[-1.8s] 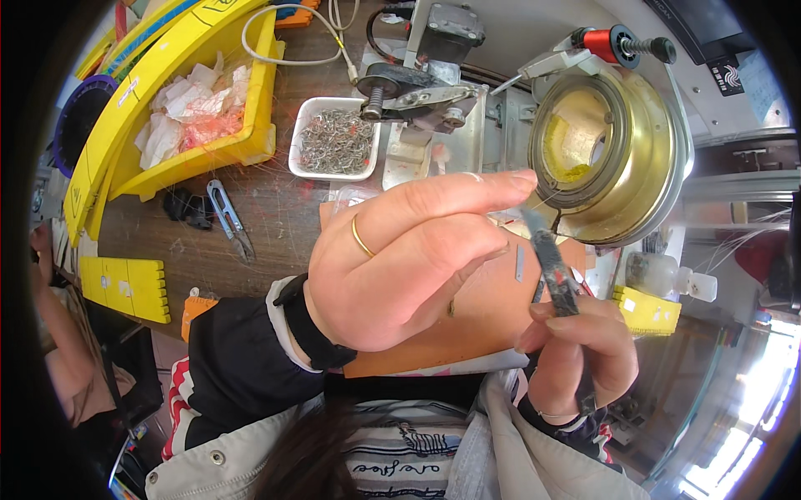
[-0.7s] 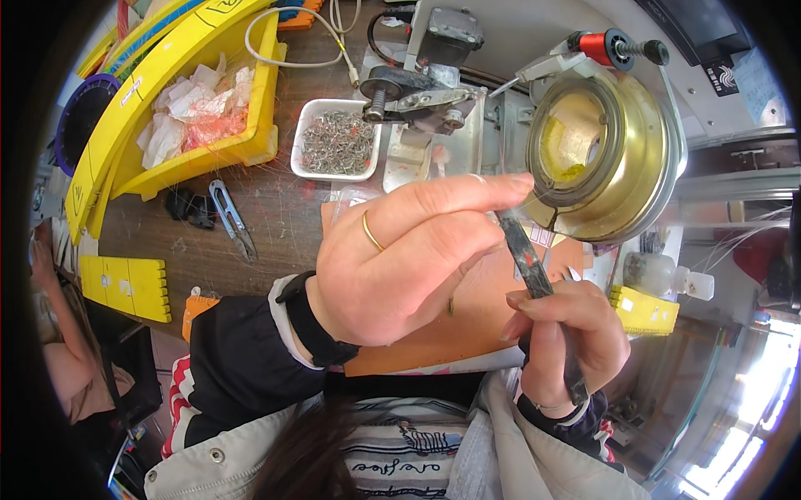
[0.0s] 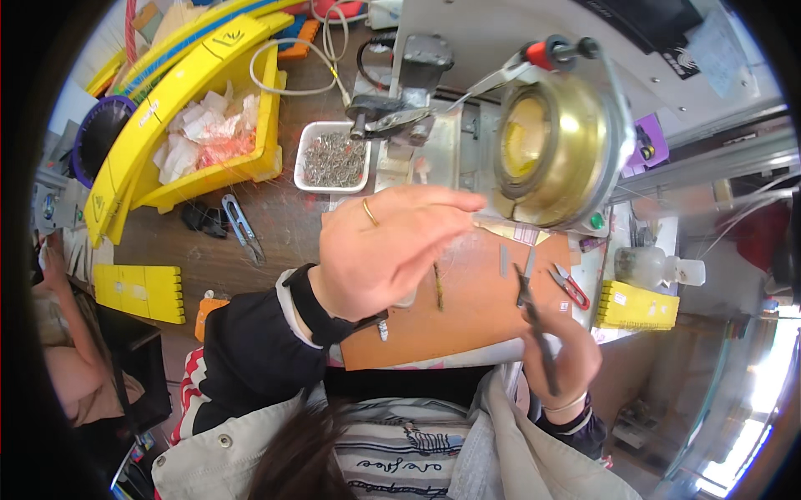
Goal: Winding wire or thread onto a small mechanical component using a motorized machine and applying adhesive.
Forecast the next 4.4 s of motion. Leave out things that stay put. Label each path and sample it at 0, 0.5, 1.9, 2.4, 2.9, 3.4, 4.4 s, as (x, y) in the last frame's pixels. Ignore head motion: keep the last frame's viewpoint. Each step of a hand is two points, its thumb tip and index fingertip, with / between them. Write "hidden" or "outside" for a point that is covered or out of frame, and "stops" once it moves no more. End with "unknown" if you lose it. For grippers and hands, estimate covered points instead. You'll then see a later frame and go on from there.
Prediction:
dark metal craft knife: (538, 329) (501, 322) stops
thin line with small metal hook: (482, 215) (465, 99) (656, 341) (656, 339) (514, 144) (770, 352) hidden
left hand: (444, 228)/(460, 217) (448, 111)/(441, 98) (614, 334)/(653, 328) (638, 352)/(657, 342) (570, 183)/(610, 188) (547, 217)/(571, 233) (582, 262)/(622, 270)
right hand: (537, 336)/(561, 311) (597, 276)/(615, 243) (650, 353)/(650, 341) (642, 354)/(651, 338) (649, 213)/(668, 187) unknown

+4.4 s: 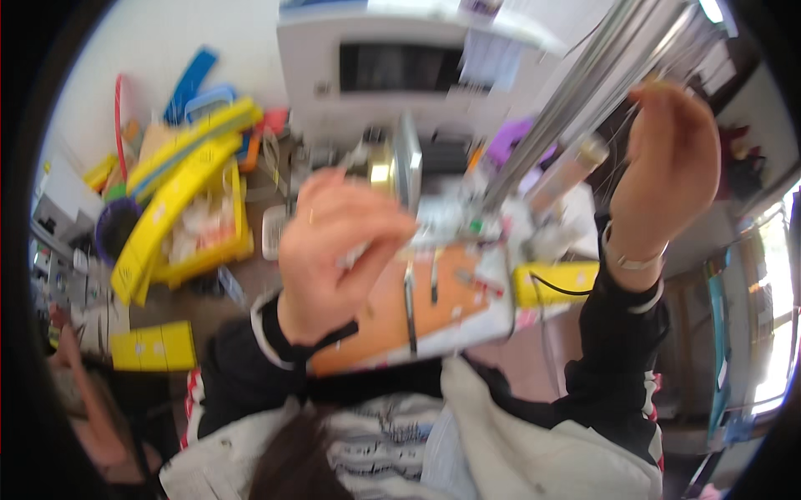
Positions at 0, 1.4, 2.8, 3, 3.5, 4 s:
thin line with small metal hook: hidden (410, 225) (611, 314) (601, 293) (595, 288) (593, 291)
left hand: (387, 236)/(399, 230) (395, 233)/(401, 232) (537, 315)/(560, 285) (525, 307)/(540, 280) stops
right hand: (642, 88)/(642, 85) (572, 242)/(564, 238) (612, 314)/(608, 315) (603, 293)/(599, 296) (597, 287)/(595, 291) (594, 292)/(595, 294)

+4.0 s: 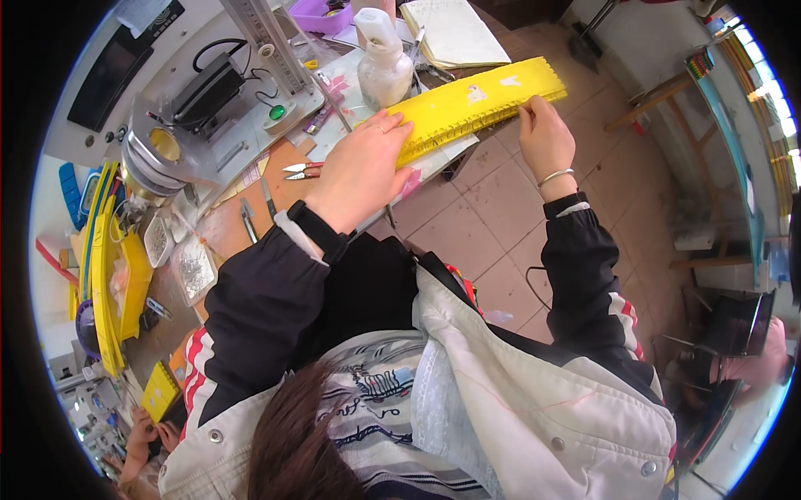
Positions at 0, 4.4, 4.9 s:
left hand: (405, 166)/(408, 125) (106, 274)/(86, 247) (468, 145)/(468, 111)
right hand: (522, 108)/(528, 111) (594, 119)/(595, 114) (568, 95)/(569, 95)

